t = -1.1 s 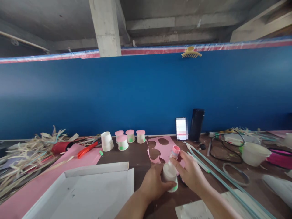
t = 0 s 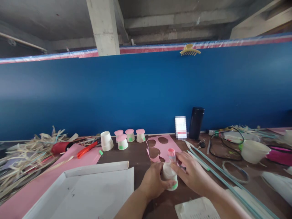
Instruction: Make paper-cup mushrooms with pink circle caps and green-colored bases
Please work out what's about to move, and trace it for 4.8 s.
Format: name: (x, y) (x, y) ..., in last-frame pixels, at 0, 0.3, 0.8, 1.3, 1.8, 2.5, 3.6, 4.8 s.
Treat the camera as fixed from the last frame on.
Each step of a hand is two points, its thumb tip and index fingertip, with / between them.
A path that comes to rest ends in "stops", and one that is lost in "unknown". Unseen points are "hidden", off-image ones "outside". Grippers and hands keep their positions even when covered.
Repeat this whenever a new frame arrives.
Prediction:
glue stick with pink end: (172, 157) (172, 154) (169, 158) (173, 154) (169, 158) (179, 152) (169, 160) (165, 160)
right hand: (173, 163)/(174, 164) (172, 160)/(172, 159) (168, 163)/(168, 163) (172, 159)/(173, 157) (168, 161)/(169, 162) (177, 156)/(177, 156) (168, 165)/(168, 165) (167, 165)/(163, 160)

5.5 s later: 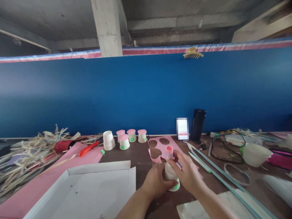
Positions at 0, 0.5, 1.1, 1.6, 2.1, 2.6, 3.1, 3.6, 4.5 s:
white paper cup with green patch: (172, 178) (172, 177) (172, 177) (172, 177) (172, 179) (172, 178) (171, 177) (172, 178) (169, 169)
glue stick with pink end: (170, 155) (174, 154) (179, 154) (176, 158) (170, 161) (169, 158) (170, 154) (171, 158) (183, 155)
left hand: (176, 183)/(171, 169) (177, 185)/(171, 168) (177, 185)/(171, 170) (177, 185)/(171, 169) (177, 186)/(172, 170) (175, 183)/(171, 168) (177, 185)/(171, 170) (177, 184)/(172, 169) (173, 177)/(166, 161)
right hand: (170, 159)/(170, 155) (174, 158)/(175, 159) (180, 158)/(178, 155) (177, 163)/(176, 159) (171, 167)/(170, 164) (169, 163)/(168, 159) (171, 159)/(172, 154) (171, 163)/(171, 162) (180, 156)/(179, 158)

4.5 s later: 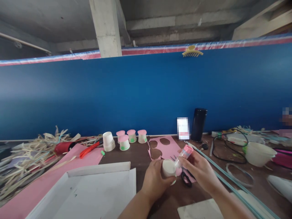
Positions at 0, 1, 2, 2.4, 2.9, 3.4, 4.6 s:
glue stick with pink end: (183, 156) (179, 159) (178, 158) (173, 161) (185, 157) (180, 159) (195, 148)
left hand: (174, 179)/(167, 162) (171, 174)/(163, 160) (169, 171)/(163, 165) (168, 171)/(163, 164) (171, 173)/(163, 158) (169, 171)/(162, 164) (172, 174)/(165, 162)
right hand: (180, 157)/(180, 158) (175, 164)/(178, 163) (173, 162)/(175, 161) (169, 165)/(171, 165) (178, 160)/(178, 153) (174, 163)/(174, 159) (191, 147)/(189, 147)

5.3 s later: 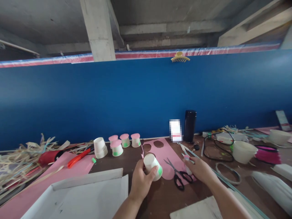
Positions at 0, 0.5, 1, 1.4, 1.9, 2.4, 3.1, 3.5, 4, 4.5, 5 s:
white paper cup with green patch: (153, 167) (154, 168) (155, 170) (156, 170) (155, 169) (151, 166) (153, 168) (153, 168) (153, 168) (159, 171) (165, 179)
glue stick with pink end: (188, 164) (188, 165) (195, 164) (189, 166) (187, 167) (185, 164) (182, 159) stops
pink paper circle: (168, 172) (168, 172) (168, 172) (168, 172) (168, 172) (168, 172) (167, 172) (167, 172) (167, 169) (169, 153) (166, 156)
left hand: (155, 167)/(151, 160) (158, 169)/(153, 164) (159, 170)/(155, 165) (159, 170)/(155, 165) (158, 169)/(153, 164) (154, 166)/(148, 160) (156, 168)/(151, 165) (157, 169)/(151, 165) (157, 168)/(151, 165) (163, 175)/(157, 164) (171, 191)/(167, 169)
right hand: (185, 158)/(187, 163) (186, 159)/(188, 163) (192, 156)/(196, 157) (187, 159)/(192, 157) (188, 156)/(195, 156) (170, 158)/(166, 157) (164, 161)/(163, 162) (163, 164)/(163, 162) (164, 158)/(165, 158) (172, 147)/(174, 147) (173, 155)/(175, 151)

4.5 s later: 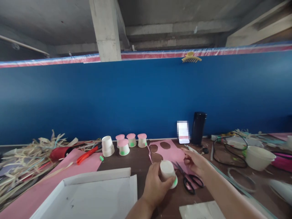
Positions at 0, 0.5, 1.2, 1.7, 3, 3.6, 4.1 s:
white paper cup with green patch: (168, 173) (176, 182) (171, 176) (169, 174) (168, 178) stops
pink paper circle: (178, 155) (176, 158) (175, 160) (172, 160) (169, 168) stops
left hand: (173, 177)/(166, 165) (183, 195)/(177, 171) (176, 185)/(171, 163) (174, 180)/(167, 163) (171, 182)/(161, 159) (171, 181)/(162, 160) (170, 180)/(160, 156)
right hand: (180, 149)/(182, 149) (182, 158)/(184, 153) (183, 153)/(182, 154) (178, 158)/(178, 156) (178, 171)/(174, 171) (179, 173)/(177, 175) (179, 175)/(177, 179)

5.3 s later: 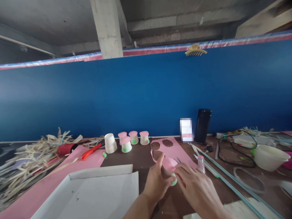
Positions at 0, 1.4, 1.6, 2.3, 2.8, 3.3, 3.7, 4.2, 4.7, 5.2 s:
left hand: (171, 179)/(163, 154) (173, 179)/(166, 156) (174, 178)/(167, 156) (174, 180)/(166, 156) (174, 180)/(166, 156) (174, 180)/(166, 156) (173, 178)/(165, 161) (180, 186)/(172, 162) (166, 162)/(170, 161) (166, 162)/(170, 160)
right hand: (181, 173)/(178, 176) (180, 166)/(179, 166) (183, 156)/(180, 155) (174, 159)/(174, 163) (173, 160)/(179, 168) (174, 160)/(177, 167) (173, 160)/(173, 165) (174, 161)/(173, 162) (175, 161)/(174, 164) (174, 160)/(175, 167)

